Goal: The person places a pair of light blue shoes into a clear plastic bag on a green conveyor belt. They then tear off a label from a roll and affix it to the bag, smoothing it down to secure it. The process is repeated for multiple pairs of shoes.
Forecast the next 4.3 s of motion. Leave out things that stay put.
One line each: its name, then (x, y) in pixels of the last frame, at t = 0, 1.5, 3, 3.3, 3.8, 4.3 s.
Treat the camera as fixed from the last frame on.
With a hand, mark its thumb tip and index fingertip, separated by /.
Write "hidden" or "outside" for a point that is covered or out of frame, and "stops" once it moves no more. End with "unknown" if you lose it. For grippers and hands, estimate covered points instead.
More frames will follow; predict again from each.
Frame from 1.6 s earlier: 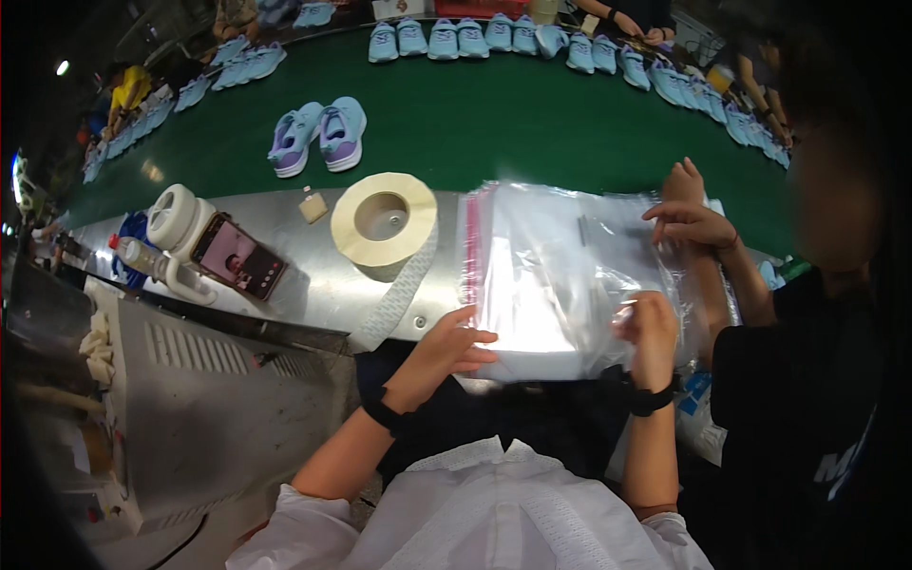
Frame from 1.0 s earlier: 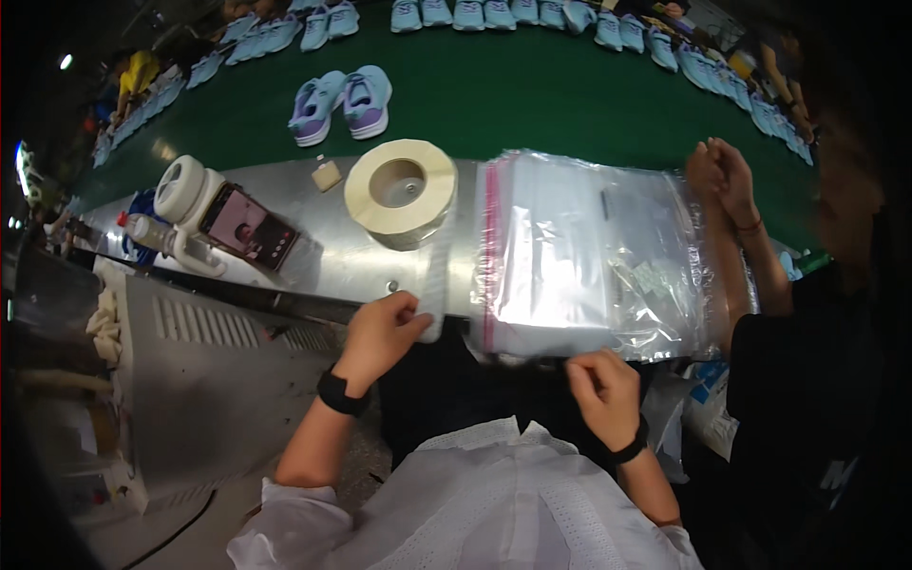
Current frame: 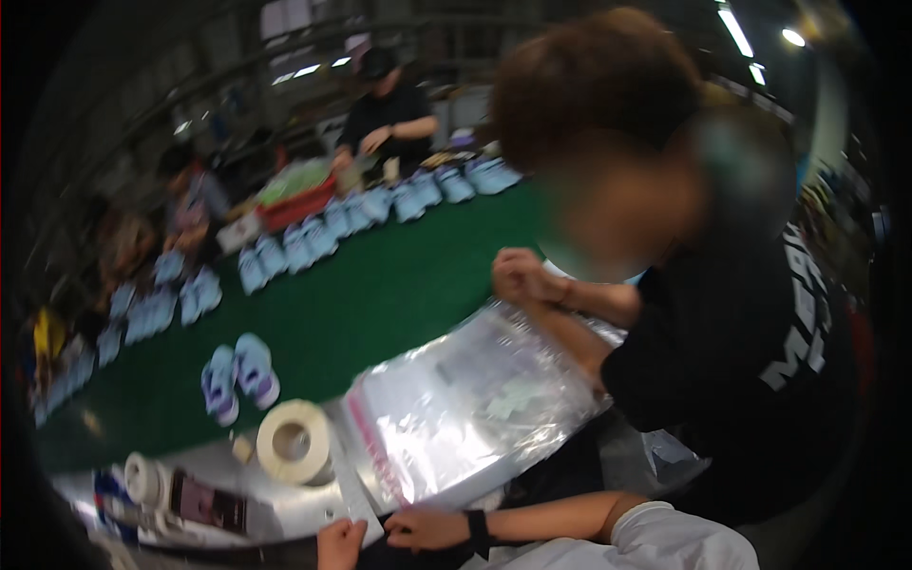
clear plastic bag: (423, 420) (423, 420) (430, 430) (432, 428) (436, 427) (451, 409)
left hand: (366, 521)/(361, 534) (373, 536)/(379, 540) (424, 509)/(417, 506) (420, 496)/(411, 478) (420, 468)/(423, 464) (446, 426)/(463, 431)
right hand: (392, 537)/(399, 539) (385, 534)/(388, 535) (438, 466)/(446, 461) (429, 469)/(440, 463) (460, 446)/(461, 449) (459, 468)/(451, 447)

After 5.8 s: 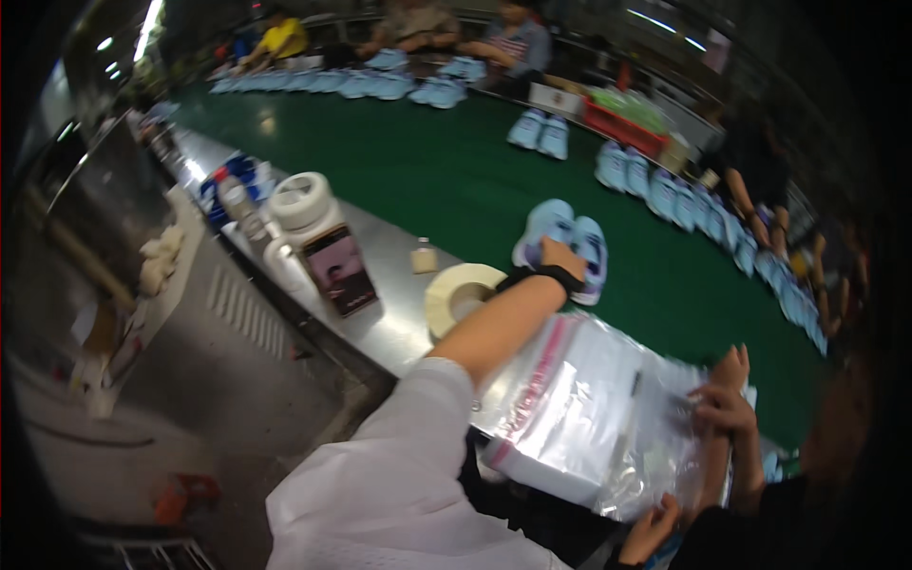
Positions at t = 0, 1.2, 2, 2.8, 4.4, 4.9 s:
pair of light blue shoes: (563, 248) (290, 171) (347, 195) stops
clear plastic bag: (658, 435) (665, 437) (658, 443) (675, 457) (674, 446) (677, 459)
left hand: (581, 270)/(574, 266) (293, 203)/(294, 183) (294, 272)/(292, 258) (592, 460)/(591, 465) (612, 493)/(625, 483) (453, 426)/(463, 416)
right hand: (655, 510)/(664, 500) (661, 488)/(667, 483) (662, 501)/(675, 490) (649, 512)/(668, 495) (620, 511)/(656, 491) (660, 527)/(694, 507)

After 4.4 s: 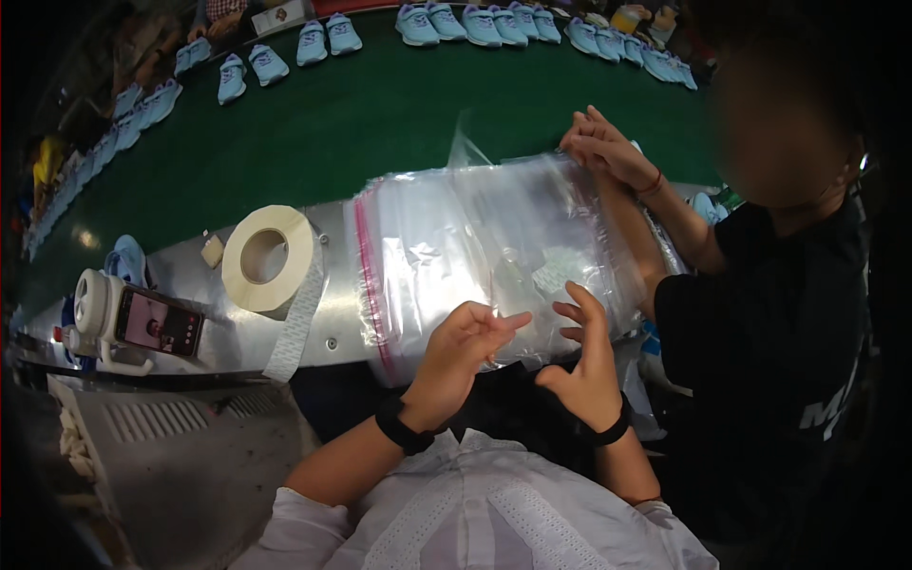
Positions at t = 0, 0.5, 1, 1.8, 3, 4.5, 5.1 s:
roll of labels: (271, 261) (271, 261) (288, 250) (265, 263) stops
clear plastic bag: (534, 249) (566, 253) (552, 260) (552, 260) (552, 260) hidden hidden
clear plastic bag: (413, 271) (413, 271) (413, 271) (413, 271) (428, 268) (515, 240) (539, 262)
left hand: (506, 336)/(513, 318) (311, 378)/(314, 361) (308, 395)/(297, 391) (356, 370)/(347, 359) (397, 374)/(393, 348) (319, 370)/(307, 351) (364, 371)/(371, 377)
right hand: (529, 351)/(557, 306) (607, 328)/(626, 291) (510, 364)/(506, 336) (362, 370)/(368, 371) (417, 325)/(431, 320) (573, 272)/(571, 272) (395, 359)/(392, 359)

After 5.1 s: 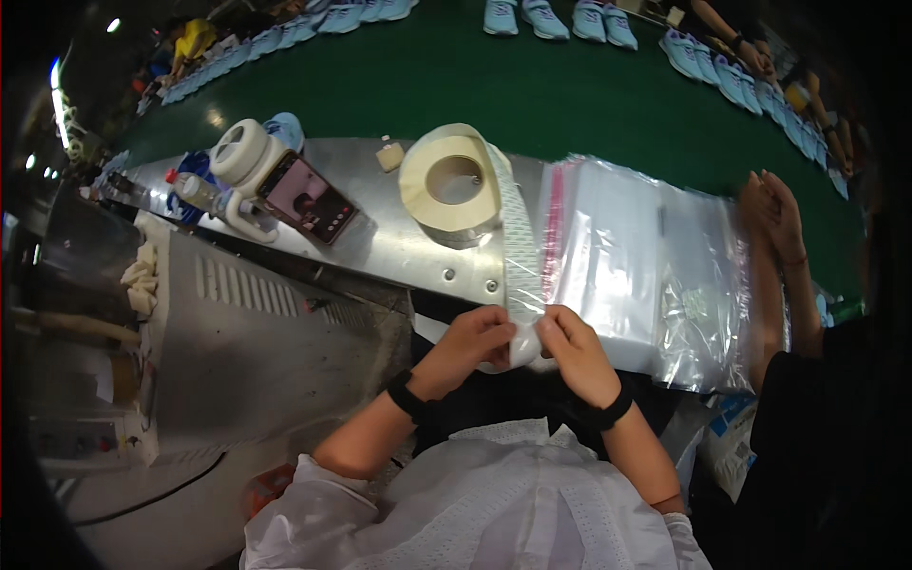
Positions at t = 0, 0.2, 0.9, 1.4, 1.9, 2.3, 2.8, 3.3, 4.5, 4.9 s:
clear plastic bag: (606, 256) (606, 256) (606, 256) (606, 256) (606, 256) (606, 256) (597, 255) (645, 258) (704, 288) (704, 288)
left hand: (510, 324)/(512, 334) (505, 262)/(518, 270) (462, 318)/(455, 284) (498, 355)/(494, 331) (499, 339)/(501, 335) (531, 340)/(534, 318) (566, 353)/(557, 331) (625, 283)/(626, 285) (514, 319)/(509, 335) (462, 233)/(473, 232)
right hand: (546, 325)/(539, 324) (561, 275)/(549, 284) (513, 377)/(516, 381) (509, 365)/(509, 358) (506, 347)/(515, 349) (563, 347)/(568, 354) (614, 306)/(616, 308) (663, 303)/(656, 296) (573, 352)/(574, 352) (554, 372)/(556, 380)

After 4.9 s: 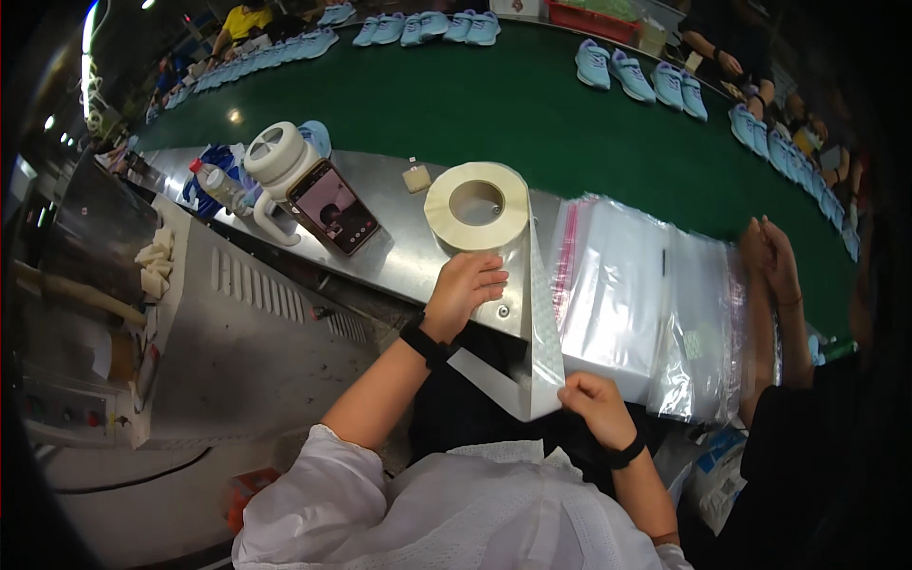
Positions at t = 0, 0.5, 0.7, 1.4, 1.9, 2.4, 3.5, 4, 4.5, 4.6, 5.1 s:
clear plastic bag: (613, 292) (613, 292) (613, 292) (614, 292) (631, 299) (643, 306) (673, 321) (691, 318) (709, 298) (709, 298) (727, 319)
stack of clear plastic bags: (617, 298) (617, 298) (617, 298) (617, 298) (617, 298) (617, 298) (617, 298) (608, 298) (608, 313) (611, 315) (617, 318)
left hand: (483, 258)/(492, 258) (508, 376)/(508, 368) (500, 363)/(501, 361) (551, 385)/(555, 360) (614, 310)/(617, 316) (585, 293)/(591, 310) (601, 316)/(611, 310) (599, 309)/(604, 302) (585, 328)/(586, 306) (587, 329)/(587, 305) (576, 317)/(567, 277)
right hand: (557, 397)/(558, 405) (510, 380)/(512, 382) (512, 379)/(517, 384) (593, 344)/(603, 346) (651, 345)/(644, 344) (597, 375)/(607, 344) (697, 378)/(734, 357) (677, 375)/(687, 363) (638, 347)/(657, 319) (646, 338)/(661, 314) (769, 340)/(764, 341)

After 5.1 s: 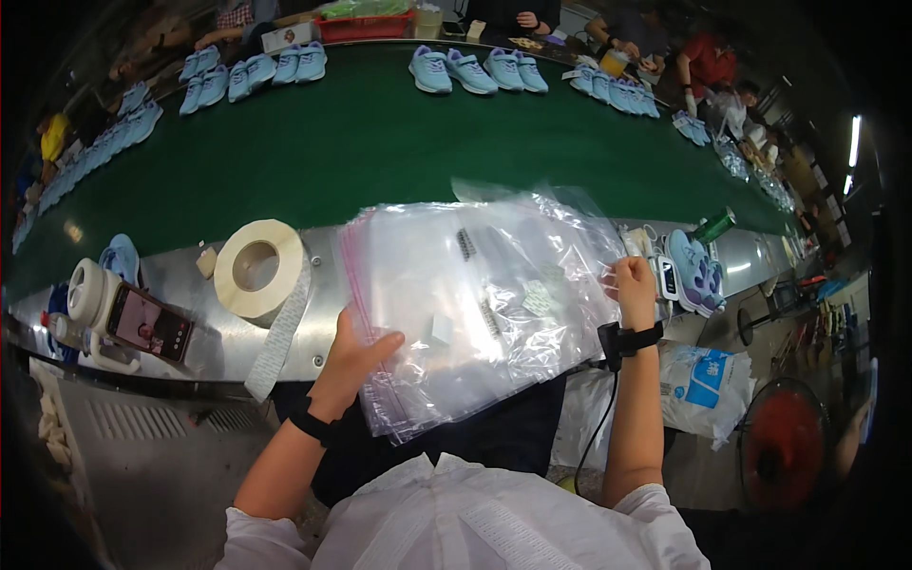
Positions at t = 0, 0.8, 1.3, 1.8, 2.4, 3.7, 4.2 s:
clear plastic bag: (556, 264) (594, 257) (629, 240) (617, 261) stops
left hand: (386, 337)/(366, 301) (376, 354)/(386, 329) (372, 350)/(379, 325) (374, 352)/(380, 325) (375, 354)/(380, 326) (365, 345)/(346, 298) (381, 346)/(371, 320)
right hand: (618, 259)/(613, 263) (630, 293)/(637, 279) (659, 277)/(661, 253) (661, 299)/(680, 284) (579, 301)/(597, 288) (566, 295)/(570, 293) (441, 377)/(439, 342)

